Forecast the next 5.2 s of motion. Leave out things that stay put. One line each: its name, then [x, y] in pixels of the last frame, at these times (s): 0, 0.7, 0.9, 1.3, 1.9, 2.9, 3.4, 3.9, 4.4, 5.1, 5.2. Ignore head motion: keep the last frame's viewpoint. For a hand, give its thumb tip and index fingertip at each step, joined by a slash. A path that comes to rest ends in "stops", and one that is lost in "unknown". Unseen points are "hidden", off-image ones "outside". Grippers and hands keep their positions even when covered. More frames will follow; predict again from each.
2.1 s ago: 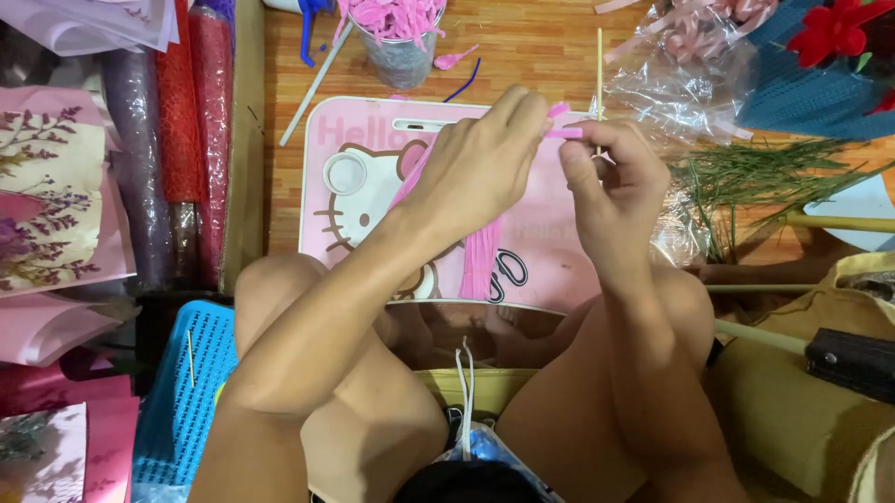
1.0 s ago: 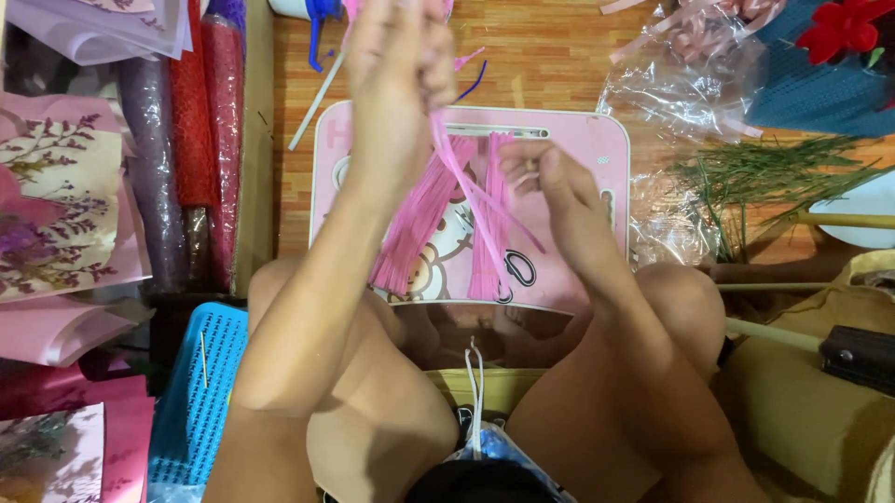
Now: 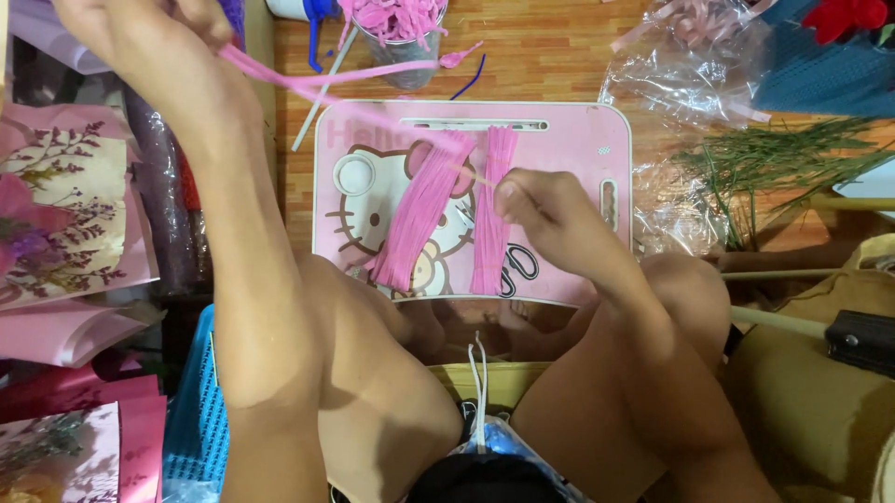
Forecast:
small folded bunch of pink pipe cleaners: [287, 81] [468, 164] [398, 142] [451, 191] [542, 148] [549, 137] [572, 132] [575, 130] [570, 137] [484, 135] [479, 137]
thin wooden skewer: [478, 177] [462, 185] [431, 205] [456, 222] hidden [602, 79] [624, 76] [622, 70] [606, 75] hidden hidden
left hand: outside [438, 29]/[457, 58] [308, 10]/[283, 36] [496, 125]/[482, 133] [523, 134]/[522, 128] [534, 120]/[525, 121] [555, 143]/[563, 165] [559, 136]/[566, 156] [553, 152]/[557, 163] [483, 69]/[496, 103] [476, 66]/[490, 100]
right hand: [506, 184]/[510, 218] [481, 189]/[477, 222] [465, 225]/[477, 248] [481, 209]/[495, 247] [582, 136]/[557, 175] [580, 133]/[576, 142] [577, 128]/[578, 127] [591, 128]/[583, 123] [575, 134]/[574, 139] [491, 170]/[486, 182] [488, 172]/[487, 180]

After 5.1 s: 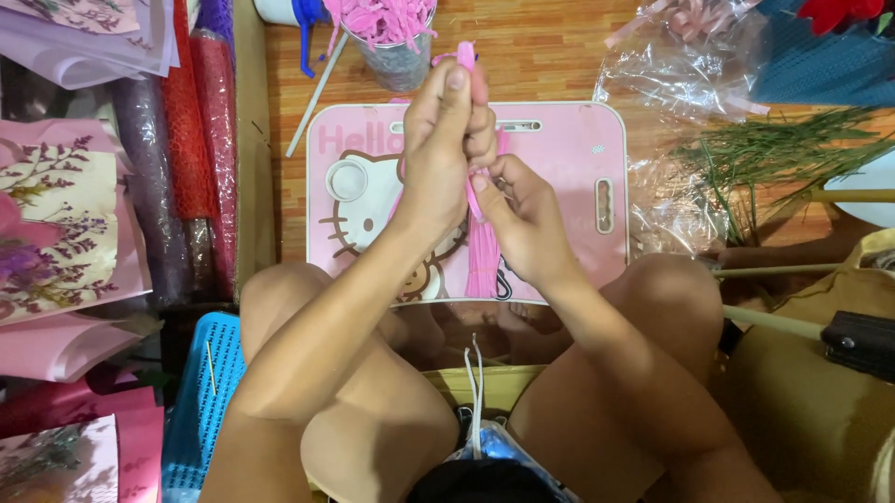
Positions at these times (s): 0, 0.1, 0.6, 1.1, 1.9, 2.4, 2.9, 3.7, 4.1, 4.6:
small folded bunch of pink pipe cleaners: [468, 140] [463, 142] [530, 138] [465, 115] [427, 144] [429, 140] [455, 137] [472, 159] [462, 148] [468, 141]
thin wooden skewer: hidden hidden hidden [506, 84] [507, 124] [517, 146] [554, 126] hidden hidden [542, 160]
left hand: [463, 74]/[478, 108] [455, 71]/[472, 105] [520, 142]/[528, 161] [412, 69]/[431, 99] [514, 164]/[523, 153] [511, 183]/[502, 188] [462, 58]/[471, 106] [424, 51]/[455, 79] [395, 52]/[428, 68] [411, 45]/[446, 65]
right hand: [478, 175]/[474, 187] [475, 177]/[475, 185] [517, 149]/[524, 143] [507, 131]/[514, 139] [532, 159]/[536, 165] [534, 169]/[533, 190] [582, 137]/[566, 121] [481, 176]/[480, 157] [495, 158]/[483, 181] [501, 156]/[496, 157]

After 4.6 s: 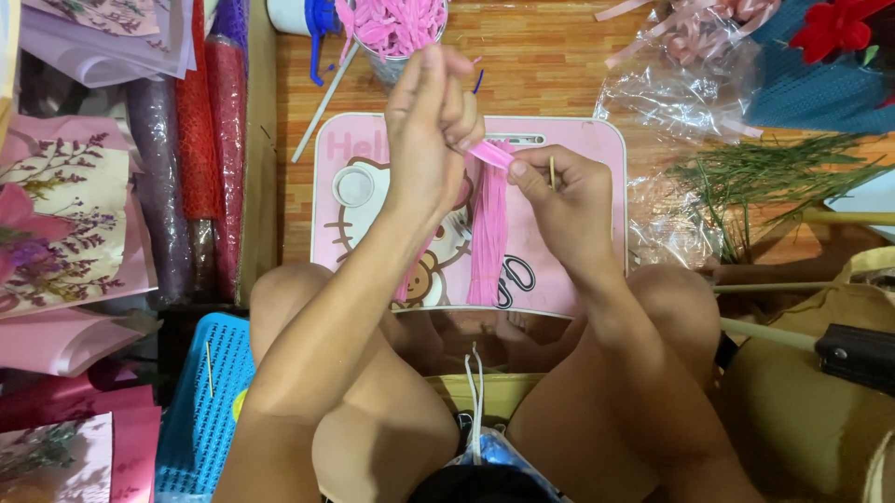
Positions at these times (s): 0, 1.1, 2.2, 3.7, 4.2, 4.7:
small folded bunch of pink pipe cleaners: [484, 151] [540, 160] hidden [530, 112] [513, 137] [528, 133]
thin wooden skewer: [552, 172] [591, 181] [599, 177] [577, 205] [573, 195] [585, 172]
left hand: [436, 58]/[467, 78] [536, 126]/[538, 156] [534, 156]/[531, 190] [528, 123]/[560, 127] [502, 100]/[521, 138] [511, 105]/[532, 133]
right hand: [513, 166]/[509, 167] [538, 161]/[545, 152] [543, 156]/[546, 155] [539, 166]/[538, 156] [520, 171]/[528, 149] [548, 154]/[541, 160]

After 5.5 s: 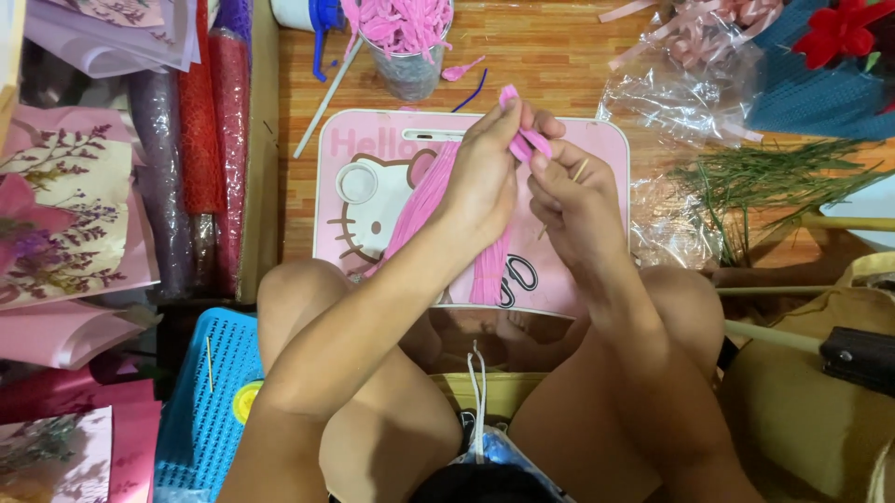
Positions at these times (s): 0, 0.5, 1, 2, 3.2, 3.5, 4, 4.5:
small folded bunch of pink pipe cleaners: [523, 134] [520, 81] [575, 143] [520, 115] [592, 187] [586, 163] [577, 129] [555, 119]
left hand: [518, 101]/[532, 127] [531, 86]/[535, 121] [570, 133]/[574, 169] [518, 81]/[532, 100] [584, 192]/[577, 207] [604, 237]/[577, 270] [566, 125]/[576, 154] [544, 91]/[582, 94]
right hand: [536, 153]/[536, 164] [549, 155]/[543, 148] [578, 159]/[580, 124] [577, 142]/[565, 145] [598, 189]/[585, 200] [606, 255]/[605, 248] [614, 116]/[586, 156] [556, 149]/[552, 154]

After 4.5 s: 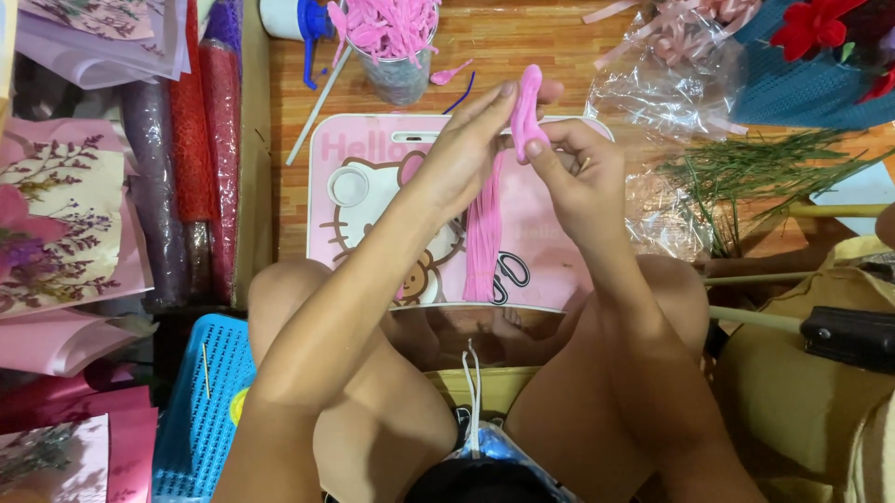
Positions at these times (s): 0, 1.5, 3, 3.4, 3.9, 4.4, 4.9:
small folded bunch of pink pipe cleaners: [527, 112] [479, 92] [508, 100] [530, 107] [528, 97] [554, 102] [493, 87]
thin wooden skewer: hidden hidden [568, 170] [604, 148] [586, 161] [602, 156] [646, 141]
straight bundle of pink pipe cleaners: [484, 226] [506, 181] [451, 238] stops
single pink pipe cleaner: hidden hidden [528, 175] [549, 84] [529, 106] [520, 116] [493, 85]
left hand: [515, 84]/[552, 87] [490, 86]/[487, 73] [519, 101]/[512, 71] [530, 124]/[529, 112] [535, 121]/[520, 103] [548, 128]/[562, 115] [498, 94]/[517, 91]
right hand: [530, 141]/[527, 146] [534, 138]/[532, 138] [531, 141]/[531, 119] [553, 121]/[560, 107] [547, 132]/[537, 128] [551, 135]/[543, 149] [595, 132]/[581, 111]

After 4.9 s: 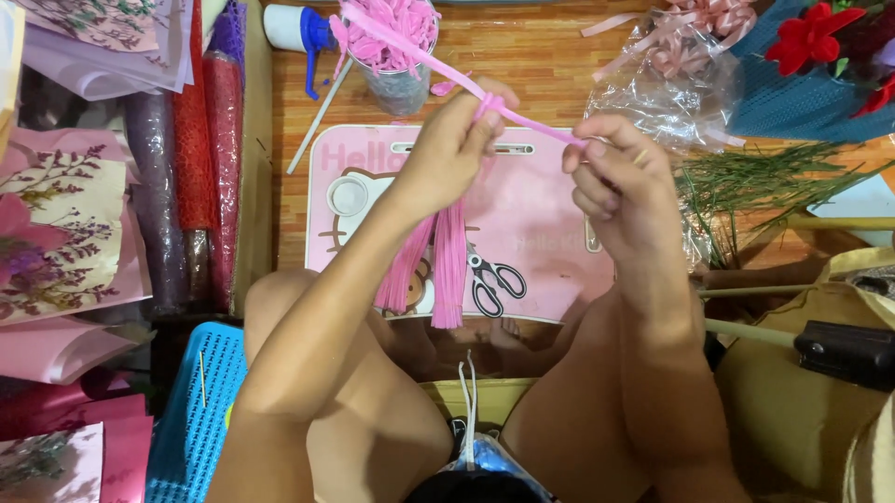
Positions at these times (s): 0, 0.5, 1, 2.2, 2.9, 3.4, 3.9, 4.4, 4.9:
small folded bunch of pink pipe cleaners: [489, 105] [499, 131] hidden hidden hidden hidden hidden hidden hidden
thin wooden skewer: [639, 159] [671, 167] [699, 151] [708, 165] [746, 188] [706, 146] [624, 171] [541, 196] hidden
single pink pipe cleaner: [489, 103] [502, 135] [522, 159] [574, 154] [606, 157] [591, 141] [515, 158] [589, 158] [527, 212]
left hand: [494, 112]/[513, 109] [493, 111]/[510, 131] [521, 145]/[514, 154] [527, 177]/[524, 182] [556, 184]/[533, 187] [526, 177]/[523, 178] [501, 163]/[498, 187] [487, 162]/[485, 182] [489, 198]/[486, 210]
right hand: [589, 151]/[576, 130] [629, 127]/[609, 107] [637, 116]/[643, 113] [657, 118]/[669, 86] [721, 125]/[716, 124] [680, 103]/[674, 101] [517, 160]/[510, 151] [514, 164]/[508, 167] [506, 204]/[513, 225]

